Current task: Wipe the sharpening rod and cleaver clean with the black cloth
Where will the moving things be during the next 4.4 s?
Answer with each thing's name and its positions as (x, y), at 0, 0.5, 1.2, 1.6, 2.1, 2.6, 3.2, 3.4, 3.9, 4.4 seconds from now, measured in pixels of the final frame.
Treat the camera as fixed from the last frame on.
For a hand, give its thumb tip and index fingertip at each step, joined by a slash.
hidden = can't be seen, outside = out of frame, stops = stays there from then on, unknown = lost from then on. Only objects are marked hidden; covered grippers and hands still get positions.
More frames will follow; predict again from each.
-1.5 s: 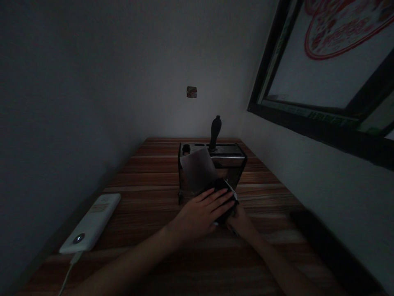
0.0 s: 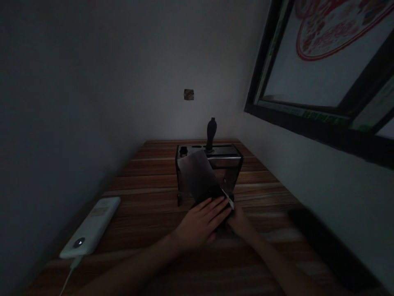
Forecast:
black cloth: (215, 206) (213, 200) (195, 157) (200, 168) (218, 194) (220, 196) (195, 159) (195, 158) (205, 175) (221, 203)
steel cleaver: (203, 183) (205, 184) (207, 186) (208, 189) (207, 179) (210, 178) (209, 183) stops
left hand: (216, 230)/(230, 208) (215, 221)/(227, 202) (200, 172)/(209, 153) (206, 185)/(215, 168) (224, 219)/(234, 198) (223, 220)/(236, 199) (200, 174)/(209, 157) (202, 172)/(210, 154) (213, 196)/(221, 176) (228, 228)/(237, 206)

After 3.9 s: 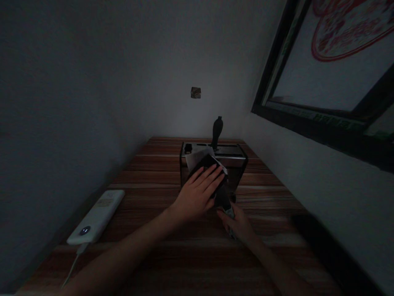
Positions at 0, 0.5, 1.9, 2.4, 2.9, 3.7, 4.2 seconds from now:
black cloth: (209, 174) (223, 203) (202, 157) (219, 193) (225, 205) (206, 165) (199, 156)
left hand: (216, 195)/(225, 176) (229, 229)/(239, 207) (209, 176)/(218, 158) (224, 217)/(235, 197) (228, 233)/(242, 211) (211, 183)/(222, 167) (206, 172)/(215, 154)
right hand: (217, 211)/(218, 208) (224, 212)/(223, 198) (217, 211)/(219, 210) (220, 211)/(221, 208) (223, 213)/(219, 199) (217, 210)/(219, 208) (217, 211)/(219, 210)

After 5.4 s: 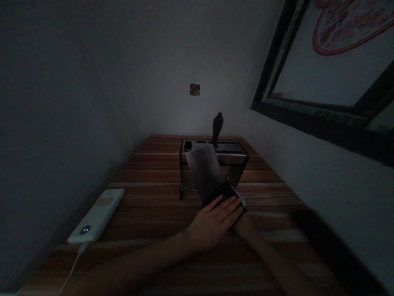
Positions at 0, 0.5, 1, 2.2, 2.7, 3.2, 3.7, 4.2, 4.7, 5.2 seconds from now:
black cloth: (225, 203) (222, 196) (201, 153) (223, 201) (218, 190) (207, 155) (198, 152) (198, 151) (195, 142) (194, 142)
steel cleaver: hidden (209, 176) (211, 181) hidden hidden (211, 182) (210, 182) (211, 184) (211, 181) (210, 179)
left hand: (232, 227)/(242, 209) (229, 218)/(239, 199) (207, 170)/(218, 153) (228, 226)/(239, 206) (223, 213)/(235, 193) (214, 170)/(224, 153) (208, 161)/(213, 143) (206, 161)/(213, 143) (194, 151)/(197, 133) (183, 147)/(187, 141)

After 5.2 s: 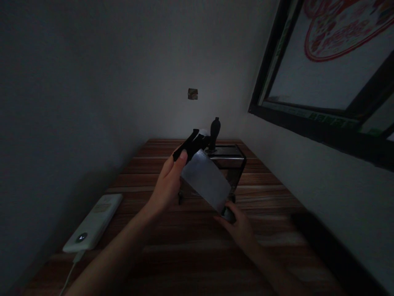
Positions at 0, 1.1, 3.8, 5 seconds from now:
black cloth: (191, 146) (168, 139) (224, 190) (215, 176)
steel cleaver: (209, 183) (213, 177) (209, 174) (209, 175)
left hand: (181, 152)/(185, 146) (156, 142)/(160, 129) (233, 213)/(243, 192) (225, 196)/(233, 176)

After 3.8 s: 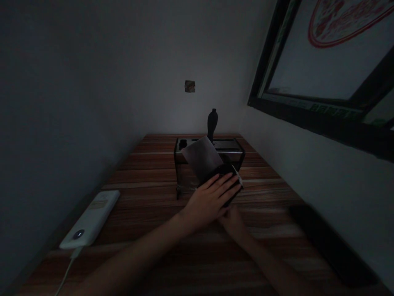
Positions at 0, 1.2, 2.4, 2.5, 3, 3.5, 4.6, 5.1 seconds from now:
black cloth: (222, 184) (213, 170) (222, 184) (219, 181) (204, 158) (193, 150) (226, 196) (217, 179)
left hand: (231, 207)/(242, 186) (223, 191)/(231, 170) (228, 205)/(240, 185) (227, 200)/(237, 180) (212, 176)/(220, 157) (202, 165)/(208, 145) (234, 218)/(243, 196) (225, 199)/(235, 179)
right hand: (215, 209)/(212, 206) (212, 209)/(211, 205) (214, 209)/(212, 201) (214, 208)/(212, 203) (212, 208)/(213, 207) (213, 208)/(215, 210) (225, 206)/(224, 188) (215, 210)/(214, 206)

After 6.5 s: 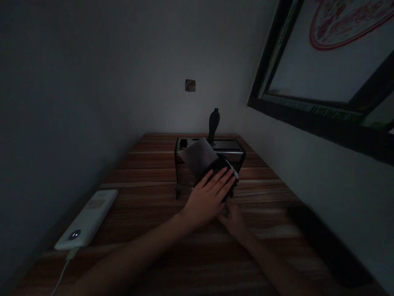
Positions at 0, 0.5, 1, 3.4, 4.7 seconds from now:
black cloth: (217, 179) (226, 198) (222, 189) (220, 187) (211, 170)
left hand: (226, 200)/(236, 179) (234, 220)/(245, 199) (230, 211)/(242, 190) (229, 207)/(239, 188) (221, 190)/(230, 170)
right hand: (215, 210)/(212, 206) (215, 201)/(208, 189) (216, 209)/(214, 198) (216, 211)/(212, 202) (214, 210)/(212, 208)

